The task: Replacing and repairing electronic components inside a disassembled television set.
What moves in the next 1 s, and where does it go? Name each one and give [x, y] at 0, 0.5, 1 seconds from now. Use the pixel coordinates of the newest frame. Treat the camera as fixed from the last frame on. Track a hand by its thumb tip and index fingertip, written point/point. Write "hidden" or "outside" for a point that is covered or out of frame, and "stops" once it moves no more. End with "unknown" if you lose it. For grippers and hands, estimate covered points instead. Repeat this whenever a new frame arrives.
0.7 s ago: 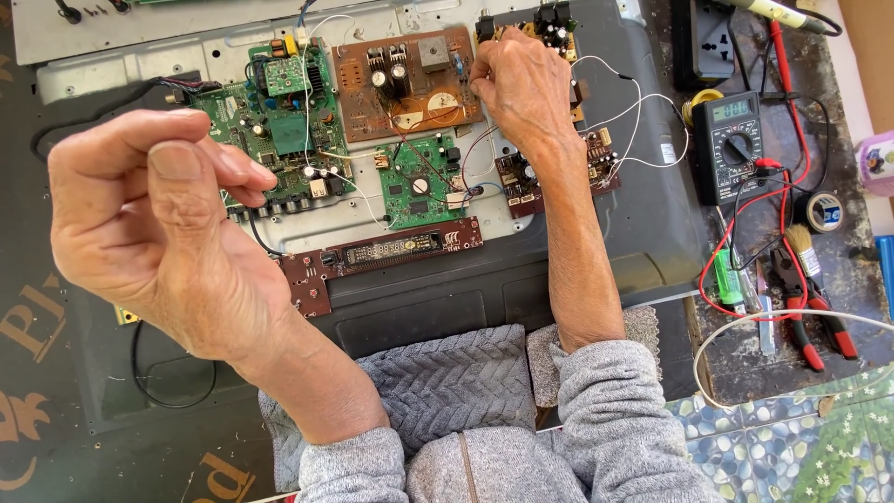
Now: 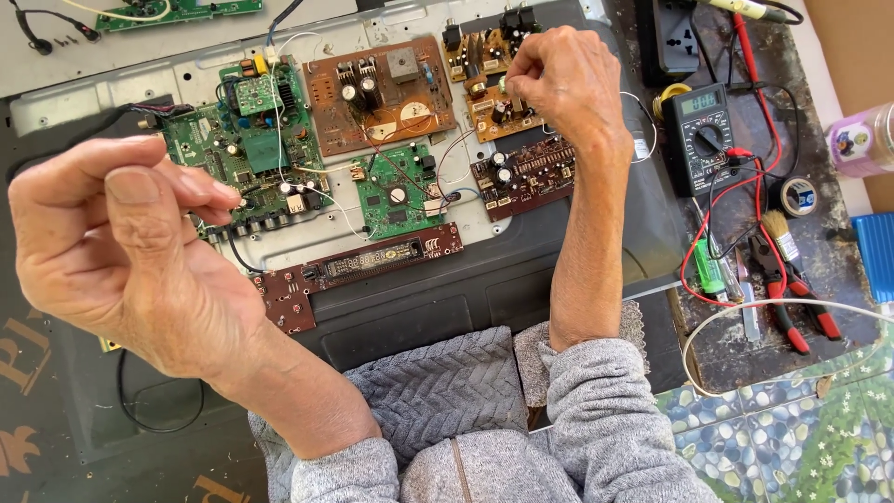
right hand: [517, 83]/[513, 78] [502, 102]/[498, 93] [499, 96]/[498, 91]

